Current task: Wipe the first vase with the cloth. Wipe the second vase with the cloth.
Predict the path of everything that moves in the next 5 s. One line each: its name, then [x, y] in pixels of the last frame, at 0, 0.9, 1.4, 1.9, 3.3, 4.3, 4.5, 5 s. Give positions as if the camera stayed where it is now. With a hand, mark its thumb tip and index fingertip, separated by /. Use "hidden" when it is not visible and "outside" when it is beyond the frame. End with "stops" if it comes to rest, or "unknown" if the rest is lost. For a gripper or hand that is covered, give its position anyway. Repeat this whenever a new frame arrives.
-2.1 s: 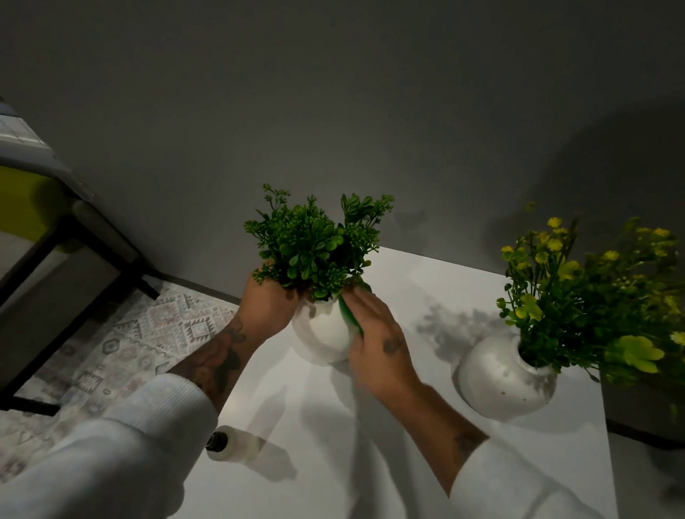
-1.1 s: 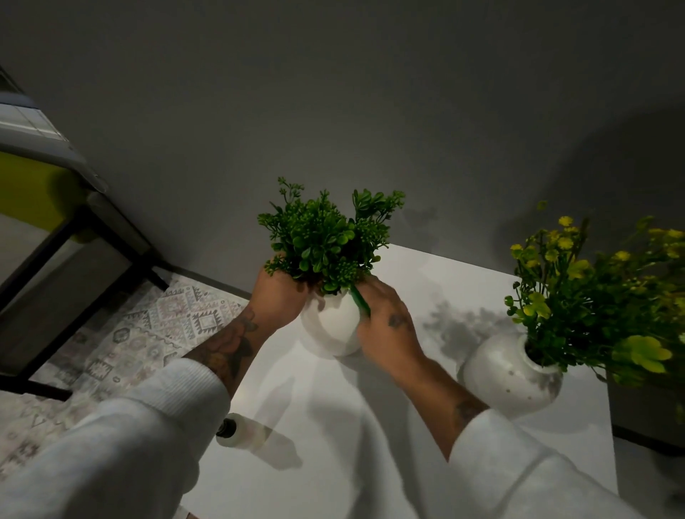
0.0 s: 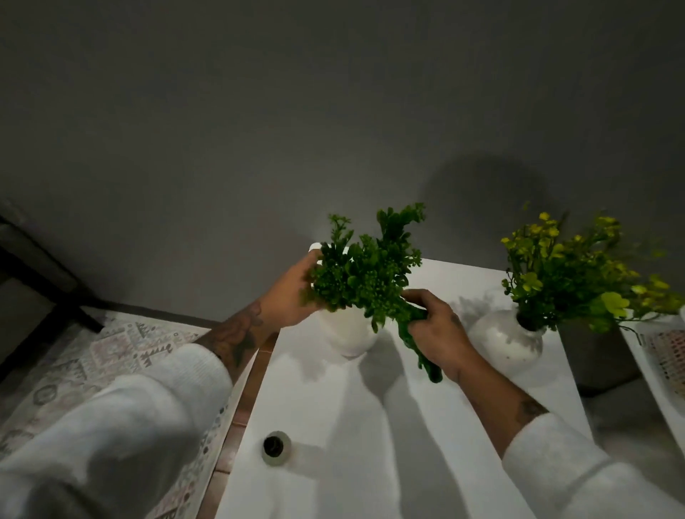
green cloth: [415, 337] [406, 360] [367, 361] [378, 366] [621, 396] [546, 379] [550, 370] [551, 382]
white vase with yellow flowers: [522, 326] [522, 326] [522, 326] [522, 326] [517, 332] [512, 336] stops
left hand: [334, 297]/[333, 271] [363, 330]/[349, 280] [358, 308]/[365, 279] [357, 310]/[365, 279] [534, 359]/[513, 318] [539, 339]/[523, 317] [537, 338]/[520, 315] [539, 338]/[513, 323]
right hand: [414, 328]/[398, 295] [409, 360]/[406, 321] [374, 356]/[389, 324] [389, 354]/[374, 336] [613, 388]/[608, 349] [556, 376]/[527, 337] [558, 365]/[535, 327] [563, 386]/[543, 339]

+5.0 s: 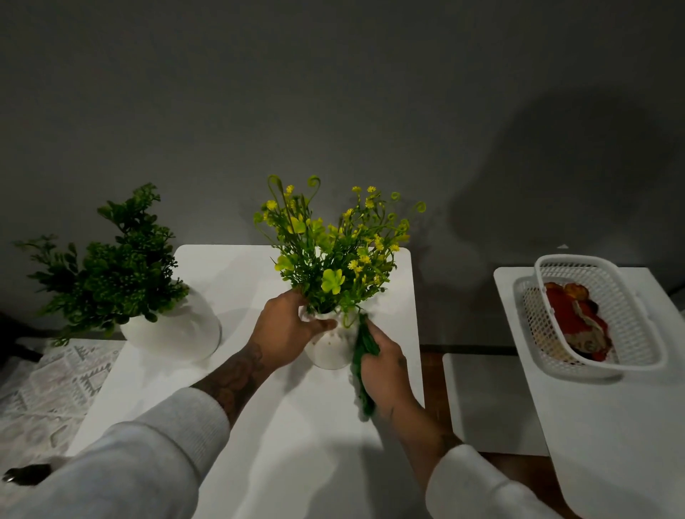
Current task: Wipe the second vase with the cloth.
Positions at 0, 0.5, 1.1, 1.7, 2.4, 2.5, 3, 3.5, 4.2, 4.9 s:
green cloth: [364, 362] [354, 331] [349, 323] [346, 321] [346, 325] [346, 329] [346, 327] [349, 325] [349, 330] [353, 321]
left hand: [335, 320]/[317, 306] [335, 317]/[316, 302] [325, 326]/[307, 307] [330, 316]/[312, 302] [324, 322]/[308, 292] [324, 321]/[310, 293] [323, 319]/[310, 298] stops
right hand: [374, 364]/[363, 317] [362, 346]/[343, 305] [357, 333]/[336, 300] [358, 332]/[334, 296] [357, 339]/[336, 299] [355, 351]/[338, 311] [358, 353]/[337, 311] [362, 347]/[339, 306] [361, 356]/[342, 311] [365, 339]/[346, 297]

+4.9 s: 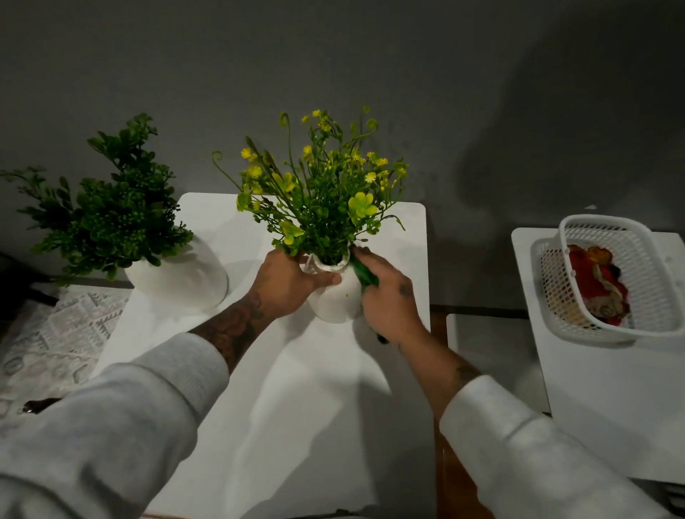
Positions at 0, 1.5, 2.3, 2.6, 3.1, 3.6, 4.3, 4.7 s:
green cloth: [364, 275] [364, 272] [365, 275] [363, 270] [364, 272] [362, 269] [373, 315] [362, 268]
right hand: [375, 294]/[357, 250] [376, 288]/[354, 247] [379, 297]/[358, 252] [376, 289]/[357, 249] [376, 290]/[357, 248] [376, 284]/[355, 244] [383, 311]/[371, 272] [376, 290]/[354, 248]

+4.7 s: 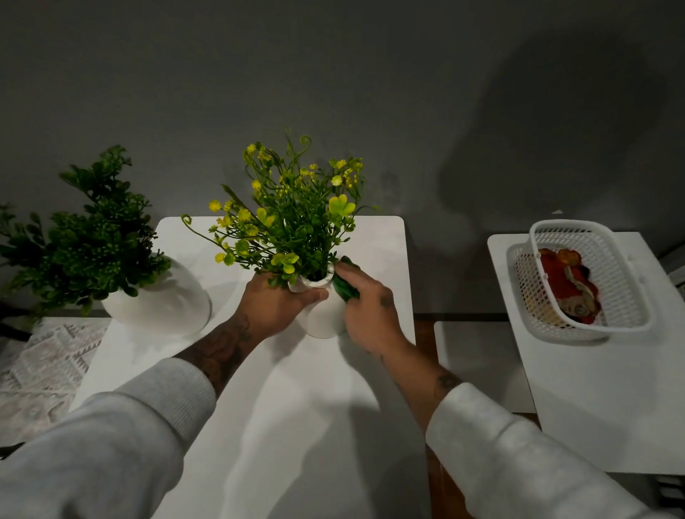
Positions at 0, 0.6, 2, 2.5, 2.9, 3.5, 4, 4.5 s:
green cloth: [344, 285] [344, 286] [340, 297] [336, 296] [340, 284] [342, 328] [344, 286] [343, 282]
left hand: [327, 290]/[313, 266] [326, 289]/[310, 268] [328, 283]/[307, 273] [312, 299]/[298, 288] [317, 299]/[299, 276] [318, 297]/[301, 269] [323, 289]/[297, 264] [321, 291]/[304, 269]
right hand: [358, 305]/[335, 265] [356, 306]/[335, 264] [353, 321]/[334, 277] [349, 320]/[331, 275] [353, 304]/[331, 263] [349, 345]/[351, 296] [355, 304]/[336, 264] [357, 299]/[334, 262]

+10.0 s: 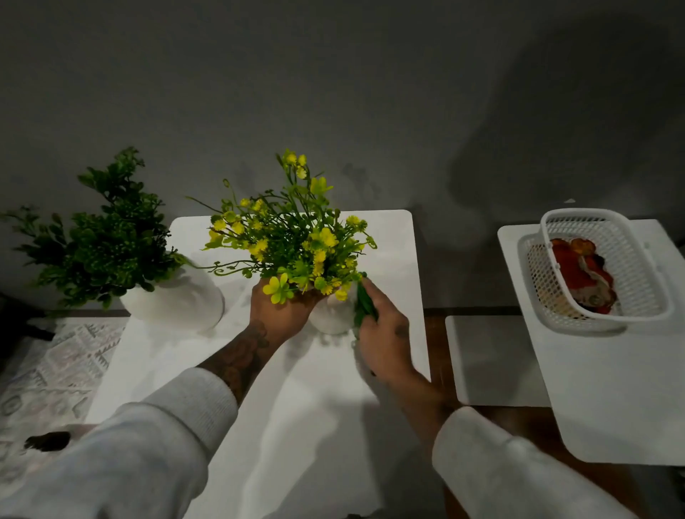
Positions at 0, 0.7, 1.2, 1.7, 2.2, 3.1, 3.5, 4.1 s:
green cloth: [363, 305] [337, 368] [274, 354] [283, 309] [289, 308] [292, 318] [294, 321] [337, 343]
left hand: [329, 285]/[320, 269] [318, 375]/[323, 359] [262, 334]/[252, 345] [303, 296]/[303, 288] [293, 287]/[293, 289] [293, 291]/[290, 300] [288, 286]/[295, 281] [311, 323]/[309, 323]
right hand: [372, 320]/[365, 281] [345, 358]/[337, 339] [348, 298]/[345, 284] [314, 288]/[325, 263] [324, 288]/[336, 258] [326, 288]/[330, 261] [325, 288]/[333, 271] [319, 288]/[330, 258]

